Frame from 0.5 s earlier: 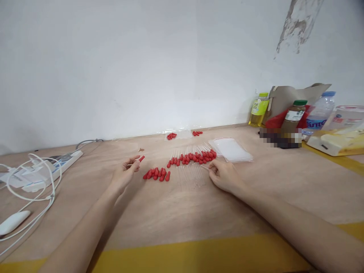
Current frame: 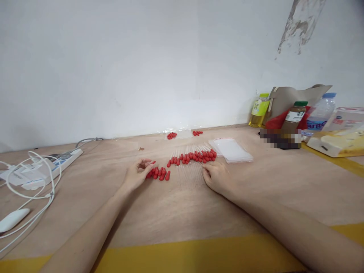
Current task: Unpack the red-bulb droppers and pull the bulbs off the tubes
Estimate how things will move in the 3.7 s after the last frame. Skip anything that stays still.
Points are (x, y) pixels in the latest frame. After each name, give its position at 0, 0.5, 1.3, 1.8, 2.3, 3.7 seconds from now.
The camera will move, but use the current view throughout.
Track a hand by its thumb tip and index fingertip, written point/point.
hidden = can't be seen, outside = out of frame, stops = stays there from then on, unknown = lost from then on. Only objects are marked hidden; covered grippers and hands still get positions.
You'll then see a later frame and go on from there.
red rubber dropper bulb: (152, 162) (158, 167) hidden hidden hidden hidden
red rubber dropper bulb: (169, 165) (169, 165) (170, 164) (174, 173) (184, 179) (142, 157)
clear dropper tube: hidden hidden (173, 155) (189, 169) (194, 179) (207, 166)
left hand: (155, 164)/(152, 162) (160, 166)/(159, 168) (170, 165)/(164, 164) (170, 175)/(169, 175) (183, 182)/(183, 179) (144, 159)/(143, 155)
right hand: (206, 170)/(204, 174) (204, 168)/(201, 170) (211, 167)/(207, 165) (206, 168)/(209, 148) (196, 180)/(193, 178) (212, 167)/(209, 168)

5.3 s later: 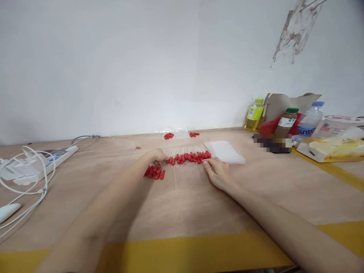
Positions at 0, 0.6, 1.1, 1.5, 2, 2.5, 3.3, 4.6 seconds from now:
red rubber dropper bulb: hidden (168, 165) (181, 182) (182, 185) (182, 191) (138, 155) (146, 160) hidden
clear dropper tube: hidden (184, 160) (189, 182) (191, 186) (191, 191) (204, 165) (199, 175) hidden
right hand: (206, 163)/(202, 165) (204, 163)/(201, 156) (192, 184)/(189, 181) (195, 186)/(191, 186) (199, 188)/(196, 191) (210, 167)/(208, 168) (197, 179)/(198, 169) (207, 166)/(205, 166)

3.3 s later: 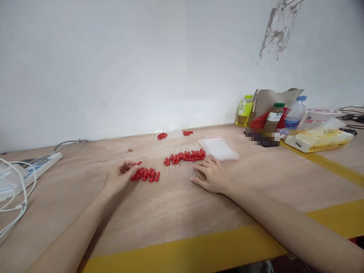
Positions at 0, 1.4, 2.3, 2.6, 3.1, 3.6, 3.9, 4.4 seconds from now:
red rubber dropper bulb: hidden (161, 159) (179, 185) (159, 176) (150, 161) (178, 172) (196, 167) (198, 163)
clear dropper tube: hidden (165, 151) (188, 184) (198, 173) (198, 170) hidden hidden hidden
left hand: (140, 166)/(137, 165) (164, 156)/(160, 158) (178, 188)/(178, 186) (159, 178)/(163, 178) (147, 164)/(148, 158) (177, 174)/(176, 167) (191, 166)/(189, 161) (186, 157)/(183, 157)
right hand: (192, 179)/(193, 169) (202, 165)/(200, 165) (190, 185)/(188, 186) (199, 174)/(198, 179) (202, 168)/(198, 168) (197, 166)/(194, 162) (198, 168)/(195, 165) (201, 162)/(199, 165)

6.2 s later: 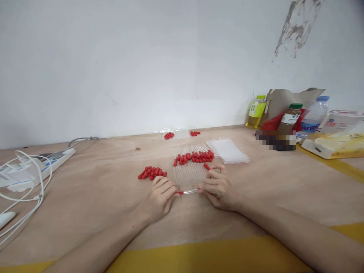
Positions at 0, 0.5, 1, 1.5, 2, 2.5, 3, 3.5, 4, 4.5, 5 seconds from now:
red rubber dropper bulb: (180, 193) (132, 158) (139, 171) (139, 172) hidden hidden hidden hidden hidden hidden hidden
clear dropper tube: (191, 191) (195, 164) (182, 180) (187, 177) hidden hidden hidden hidden hidden hidden hidden
red rubber dropper bulb: (175, 164) (175, 164) (175, 164) (175, 164) (176, 164) (168, 153) (183, 185) (184, 191) (170, 182) (138, 160) (139, 167)
clear dropper tube: hidden hidden hidden hidden (178, 153) (176, 145) (192, 184) (192, 190) (200, 177) (189, 163) (183, 176)
left hand: (176, 192)/(177, 194) (133, 161)/(132, 157) (142, 165)/(142, 169) (139, 164)/(139, 166) (176, 163)/(170, 164) (167, 156)/(165, 158) (177, 186)/(176, 189) (183, 191)/(180, 193) (169, 183)/(172, 181) (138, 161)/(136, 158) (146, 167)/(145, 167)
right hand: (203, 186)/(203, 189) (203, 167)/(197, 166) (183, 177)/(186, 178) (191, 163)/(193, 169) (215, 162)/(214, 166) (215, 164)/(213, 167) (198, 185)/(194, 180) (197, 189)/(197, 189) (207, 178)/(204, 178) (193, 166)/(191, 167) (182, 180)/(186, 178)

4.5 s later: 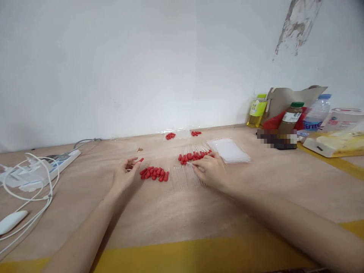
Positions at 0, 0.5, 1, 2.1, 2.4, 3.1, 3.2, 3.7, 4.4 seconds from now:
red rubber dropper bulb: (140, 160) (142, 168) hidden hidden hidden hidden hidden hidden hidden
clear dropper tube: (191, 163) (184, 176) hidden hidden hidden hidden hidden hidden hidden
red rubber dropper bulb: hidden hidden hidden (174, 169) (180, 182) (184, 192) (184, 193) (142, 157) (144, 168)
clear dropper tube: hidden hidden hidden (189, 168) (190, 182) (192, 190) (192, 191) (197, 166) (183, 176)
left hand: (141, 162)/(138, 159) (148, 167)/(147, 167) (144, 163)/(142, 161) (172, 171)/(172, 173) (176, 186)/(177, 187) (181, 192)/(181, 192) (181, 192)/(182, 193) (141, 162)/(143, 156) (147, 165)/(146, 166)
right hand: (194, 166)/(192, 167) (183, 179)/(187, 177) (189, 165)/(192, 168) (201, 176)/(199, 159) (194, 183)/(191, 179) (197, 188)/(197, 190) (197, 189)/(197, 191) (206, 168)/(200, 166) (184, 174)/(186, 176)

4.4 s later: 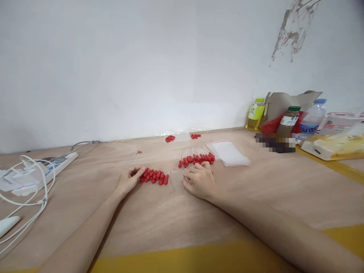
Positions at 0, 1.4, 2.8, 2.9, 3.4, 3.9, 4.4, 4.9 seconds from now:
red rubber dropper bulb: (180, 164) (182, 163) (180, 194) (181, 195) (144, 161) (147, 166) (144, 166) hidden
clear dropper tube: hidden (182, 154) (189, 193) (190, 195) (195, 173) (184, 178) (183, 181) hidden
left hand: (147, 168)/(146, 169) (178, 165)/(174, 164) (179, 194)/(179, 193) (179, 196)/(179, 196) (142, 167)/(144, 161) (148, 166)/(145, 166) (145, 166)/(145, 166) (175, 166)/(174, 163)
right hand: (185, 177)/(186, 179) (211, 169)/(210, 174) (195, 191)/(196, 193) (196, 193)/(198, 196) (204, 176)/(200, 175) (186, 175)/(185, 178) (182, 181)/(186, 179) (211, 164)/(208, 166)

